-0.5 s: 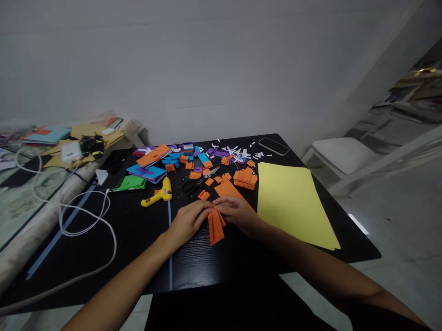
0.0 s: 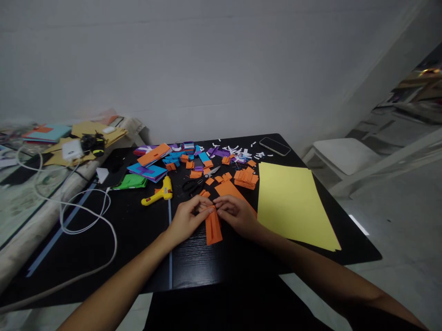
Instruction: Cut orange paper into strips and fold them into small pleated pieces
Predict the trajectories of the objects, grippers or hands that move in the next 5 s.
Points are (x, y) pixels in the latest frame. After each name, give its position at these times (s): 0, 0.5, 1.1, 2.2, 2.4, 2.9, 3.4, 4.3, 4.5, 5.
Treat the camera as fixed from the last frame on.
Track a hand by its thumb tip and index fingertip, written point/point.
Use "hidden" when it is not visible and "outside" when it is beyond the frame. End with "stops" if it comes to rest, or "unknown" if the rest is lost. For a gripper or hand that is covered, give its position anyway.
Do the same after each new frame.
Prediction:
left hand: (213, 209)/(212, 206) (215, 212)/(213, 208) (213, 211)/(209, 211) (213, 214)/(209, 212) (212, 213)/(207, 214) (212, 214)/(205, 214) (213, 215)/(205, 216) (215, 216)/(208, 212) (215, 217)/(208, 212) (211, 212)/(210, 209)
right hand: (216, 213)/(213, 204) (217, 216)/(213, 213) (217, 215)/(213, 209) (218, 216)/(212, 210) (217, 216)/(212, 209) (216, 216)/(211, 209) (214, 216)/(210, 210) (215, 218)/(209, 213) (215, 219)/(209, 215) (217, 215)/(212, 213)

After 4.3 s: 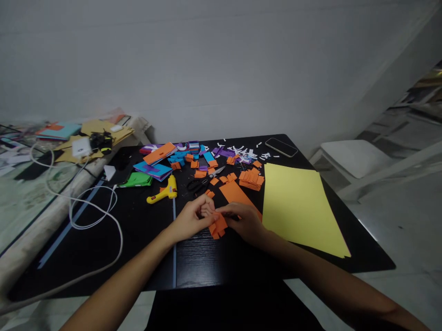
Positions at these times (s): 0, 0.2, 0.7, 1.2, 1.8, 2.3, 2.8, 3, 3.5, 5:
left hand: (219, 216)/(213, 212) (219, 217)/(213, 213) (216, 212)/(215, 209) (216, 211)/(217, 208) (214, 211)/(217, 208) (216, 212)/(218, 206) (215, 207)/(216, 206) (214, 207)/(217, 207) (215, 209)/(217, 209) (218, 209)/(213, 212)
right hand: (219, 218)/(214, 213) (220, 219)/(213, 215) (222, 216)/(216, 213) (221, 213)/(217, 210) (220, 216)/(216, 211) (221, 214)/(217, 206) (221, 208)/(220, 204) (220, 212)/(219, 206) (217, 219)/(215, 210) (219, 211)/(222, 204)

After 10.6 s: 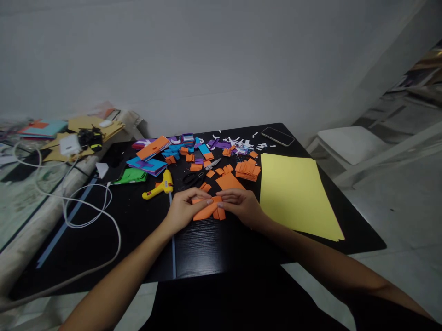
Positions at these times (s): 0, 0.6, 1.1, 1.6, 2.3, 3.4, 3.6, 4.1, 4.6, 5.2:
folded orange paper piece: (211, 209) (211, 209) (211, 209) (211, 210) (211, 209) (211, 208) (210, 207) (218, 207) (223, 212) (224, 213)
left hand: (212, 200)/(209, 198) (211, 201)/(209, 200) (212, 201)/(209, 200) (213, 202)/(210, 201) (212, 201)/(213, 199) (211, 200)/(210, 199) (206, 192)/(208, 194) (214, 211)/(218, 203) (217, 222)/(225, 219) (213, 220)/(217, 223)
right hand: (216, 207)/(216, 195) (218, 203)/(216, 196) (220, 196)/(216, 193) (218, 199)/(216, 197) (218, 202)/(215, 197) (219, 201)/(214, 193) (219, 203)/(215, 194) (224, 201)/(221, 195) (223, 203)/(221, 197) (220, 202)/(220, 197)

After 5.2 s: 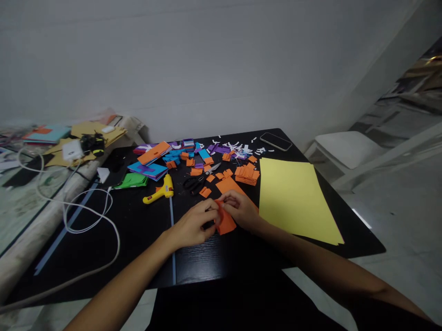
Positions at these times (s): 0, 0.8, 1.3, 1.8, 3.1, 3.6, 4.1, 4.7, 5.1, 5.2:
folded orange paper piece: (224, 218) (221, 219) (217, 216) (214, 214) (215, 218) (216, 229) (218, 227) (217, 219) stops
left hand: (214, 225)/(217, 228) (207, 224)/(213, 231) (209, 220)/(220, 209) (210, 215)/(213, 206) (208, 201)/(209, 206) (214, 205)/(212, 207) (215, 206)/(212, 208) (212, 215)/(221, 205) (213, 220)/(220, 216) (213, 220)/(217, 217)
right hand: (220, 206)/(220, 202) (221, 209)/(215, 203) (218, 209)/(216, 201) (221, 206)/(218, 200) (220, 206)/(219, 206) (217, 213)/(214, 213) (218, 212)/(215, 213) (216, 212)/(219, 204) stops

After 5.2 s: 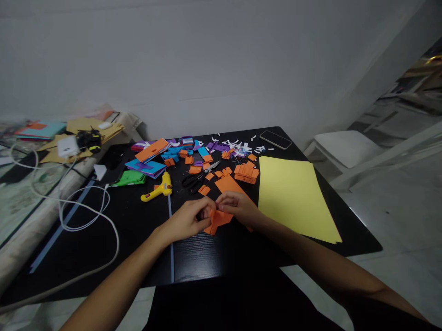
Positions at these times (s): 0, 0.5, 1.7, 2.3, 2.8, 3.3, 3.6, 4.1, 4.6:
folded orange paper piece: (218, 220) (214, 213) (213, 208) (214, 204) stops
left hand: (212, 218)/(215, 215) (214, 214)/(209, 211) (216, 212)/(214, 210) (215, 204)/(211, 205) (216, 204)/(206, 206) (216, 204)/(204, 206) (215, 204)/(204, 206) (215, 202)/(205, 204) (216, 206)/(211, 205)
right hand: (217, 208)/(217, 204) (213, 217)/(212, 208) (213, 210)/(211, 209) (214, 212)/(211, 203) (215, 208)/(214, 205) stops

